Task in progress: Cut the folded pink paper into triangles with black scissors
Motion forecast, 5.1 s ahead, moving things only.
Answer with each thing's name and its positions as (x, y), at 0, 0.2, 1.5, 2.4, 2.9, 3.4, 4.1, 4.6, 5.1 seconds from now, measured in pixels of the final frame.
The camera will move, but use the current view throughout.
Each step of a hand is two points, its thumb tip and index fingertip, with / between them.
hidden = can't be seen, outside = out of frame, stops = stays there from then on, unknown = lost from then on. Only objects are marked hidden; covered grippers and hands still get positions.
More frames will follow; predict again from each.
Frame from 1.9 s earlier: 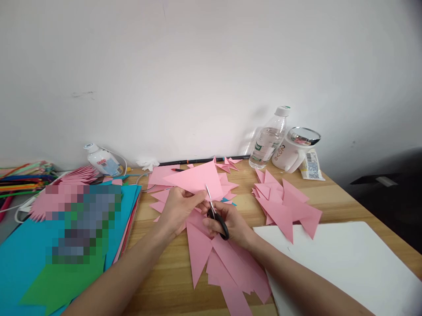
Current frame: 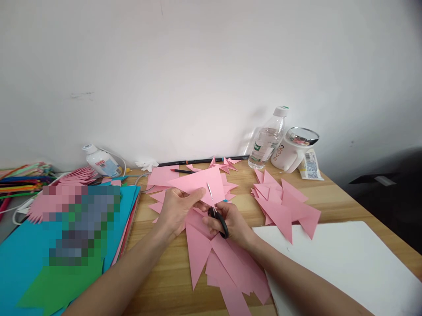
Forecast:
black scissors: (216, 213) (216, 213) (220, 215) (221, 214) (221, 213) (222, 213) (222, 214) (221, 221) hidden
folded pink paper triangle: (199, 183) (199, 183) (200, 188) (200, 188) (201, 187) (202, 193) (201, 193) (227, 189) (281, 209)
left hand: (206, 189)/(205, 203) (207, 189)/(205, 204) (205, 190)/(204, 201) (205, 190)/(205, 199) (205, 188)/(205, 195) (207, 188)/(207, 201) (209, 190)/(210, 201) (240, 193)/(236, 210) (278, 201)/(269, 198)
right hand: (202, 224)/(213, 221) (202, 223)/(210, 220) (205, 222)/(203, 211) (203, 219)/(214, 223) (204, 220)/(214, 218) (204, 221)/(207, 205) (205, 218)/(215, 212) (209, 208)/(212, 213) (217, 189)/(218, 195)

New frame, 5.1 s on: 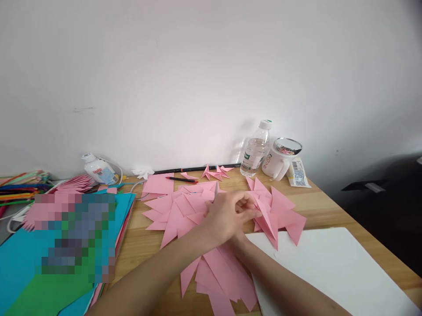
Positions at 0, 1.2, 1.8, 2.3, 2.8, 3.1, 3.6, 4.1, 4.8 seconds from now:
black scissors: hidden (220, 206) (212, 210) (228, 198) (206, 214) (205, 216) (204, 218) stops
large creased pink paper: (193, 268) (201, 251) (172, 226) stops
folded pink paper with flaps: hidden hidden hidden (189, 185) (195, 166) (200, 181) (200, 184) (201, 183) (197, 183)
left hand: (260, 208)/(253, 205) (197, 228)/(196, 220) (189, 198)/(185, 207) (180, 187)/(175, 194) (185, 185)/(187, 195) (193, 202)/(192, 204) (188, 191)/(192, 205) (193, 197)/(194, 206) (192, 200)/(196, 203)
right hand: (208, 196)/(209, 202) (215, 196)/(214, 203) (202, 214)/(208, 196) (218, 198)/(225, 190) (196, 225)/(194, 207) (195, 226)/(192, 208) (195, 227)/(191, 208) (194, 229)/(189, 215) (195, 228)/(189, 219)

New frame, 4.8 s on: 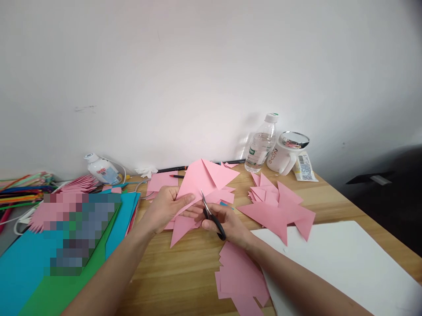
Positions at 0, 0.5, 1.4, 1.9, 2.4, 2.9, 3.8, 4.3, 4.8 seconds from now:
folded pink paper with flaps: (204, 180) (204, 180) (203, 180) (203, 180) (199, 184) (201, 186) stops
left hand: (200, 197)/(203, 200) (201, 197)/(201, 200) (200, 197)/(200, 205) (200, 197)/(201, 204) (194, 191)/(193, 199) (196, 193)/(195, 202) (196, 193)/(194, 203) stops
right hand: (204, 226)/(197, 216) (203, 229)/(198, 219) (201, 229)/(209, 226) (201, 228)/(208, 227) (201, 227)/(196, 215) (202, 228)/(195, 213) (202, 227)/(195, 215) (202, 227)/(196, 215) (201, 229)/(198, 220)

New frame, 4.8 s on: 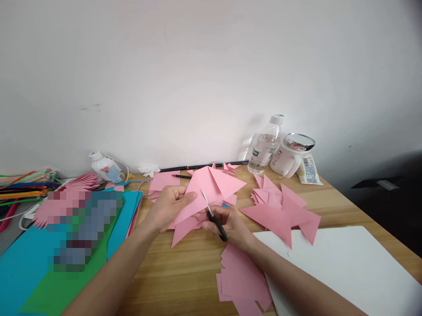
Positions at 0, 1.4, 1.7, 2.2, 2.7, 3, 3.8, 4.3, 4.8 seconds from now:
folded pink paper with flaps: (204, 189) (201, 192) (201, 194) (201, 200) (201, 201) (201, 202) (200, 202) (198, 204) (198, 212)
left hand: (201, 195)/(200, 205) (201, 196)/(202, 206) (199, 194)/(197, 202) (202, 196)/(194, 207) (201, 195)/(188, 207) (200, 195)/(189, 207) (199, 196)/(192, 207) (197, 191)/(194, 202) (199, 194)/(194, 206)
right hand: (204, 229)/(200, 220) (204, 226)/(202, 224) (203, 227)/(208, 228) (206, 238)/(205, 218) (205, 232)/(208, 220) (204, 232)/(208, 222) (203, 231)/(211, 224) (203, 234)/(210, 224) (205, 235)/(208, 215)

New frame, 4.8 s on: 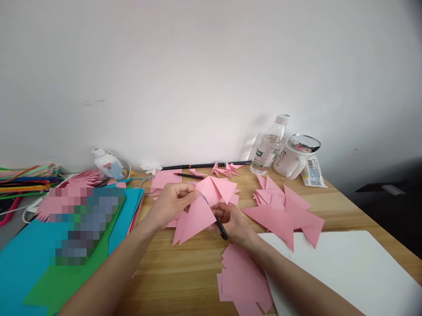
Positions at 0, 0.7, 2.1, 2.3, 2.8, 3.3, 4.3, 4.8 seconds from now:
folded pink paper with flaps: (200, 211) (200, 215) (200, 219) (200, 220) (200, 220) stops

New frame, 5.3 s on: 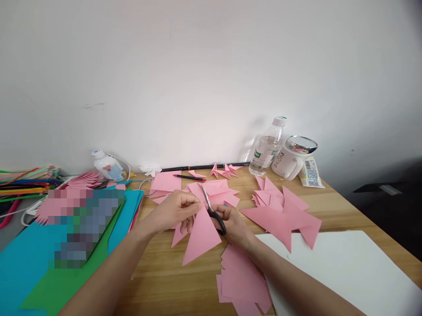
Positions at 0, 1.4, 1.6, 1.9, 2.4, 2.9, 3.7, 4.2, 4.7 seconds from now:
black scissors: (213, 213) (230, 202) (230, 200) (235, 200) (229, 202) (221, 209) (222, 209) (213, 225) (212, 229)
folded pink paper with flaps: (202, 235) (275, 218) stops
pointed pink paper piece: hidden hidden (214, 192) (208, 181) (205, 196) (200, 201) (199, 198) (177, 181) (189, 183)
right hand: (207, 219)/(205, 211) (224, 197)/(221, 196) (225, 197)/(222, 199) (225, 198)/(227, 192) (214, 208)/(219, 196) (206, 219)/(208, 204) (205, 220)/(207, 204) (205, 241)/(200, 224) (203, 244)/(196, 230)

